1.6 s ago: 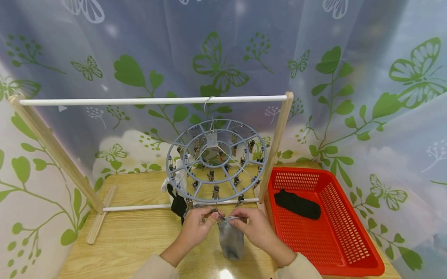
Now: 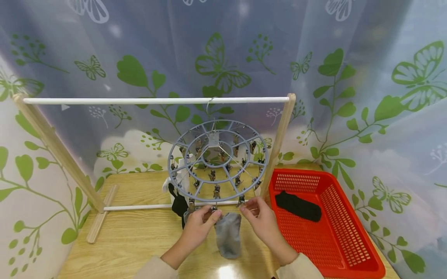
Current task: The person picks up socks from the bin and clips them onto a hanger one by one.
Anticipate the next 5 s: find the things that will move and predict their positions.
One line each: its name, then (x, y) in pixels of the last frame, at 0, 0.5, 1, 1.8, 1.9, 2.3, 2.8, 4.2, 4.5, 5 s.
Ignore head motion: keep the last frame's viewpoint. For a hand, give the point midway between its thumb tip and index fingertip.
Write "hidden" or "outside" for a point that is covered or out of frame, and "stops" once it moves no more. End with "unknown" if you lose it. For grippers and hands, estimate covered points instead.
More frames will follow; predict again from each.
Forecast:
gray sock: (228, 235) (222, 239) (217, 235) (214, 238) stops
left hand: (221, 206) (220, 209) (216, 204) (223, 207) (224, 206) (226, 206) (230, 203) stops
right hand: (241, 201) (235, 203) (235, 208) (231, 212) (230, 213) (228, 214) (225, 214) (224, 217) (230, 214) (238, 213)

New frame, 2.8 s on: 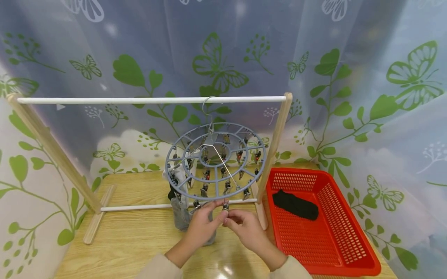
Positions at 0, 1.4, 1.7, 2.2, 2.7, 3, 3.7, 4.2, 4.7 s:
right hand: (222, 213) (222, 217) (228, 213) (235, 212) (259, 198) (270, 190) (279, 181) (279, 183) (277, 185)

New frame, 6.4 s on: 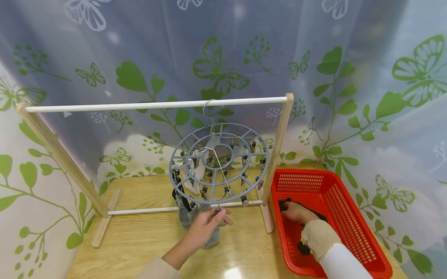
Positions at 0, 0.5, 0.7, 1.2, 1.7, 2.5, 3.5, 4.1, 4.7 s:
black sock: hidden (287, 222) (289, 227) (299, 232) (295, 230) (285, 218) (271, 224) (265, 226) (262, 233)

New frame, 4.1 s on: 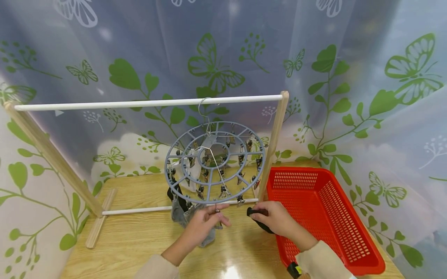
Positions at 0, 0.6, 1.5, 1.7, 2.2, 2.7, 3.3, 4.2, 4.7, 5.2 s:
black sock: (264, 225) (259, 230) (237, 247) (240, 240) (236, 243) (235, 242) (234, 238) (236, 233) (234, 234) (232, 234)
right hand: (248, 211) (243, 217) (234, 222) (233, 221) (231, 220) (230, 218) (230, 214) stops

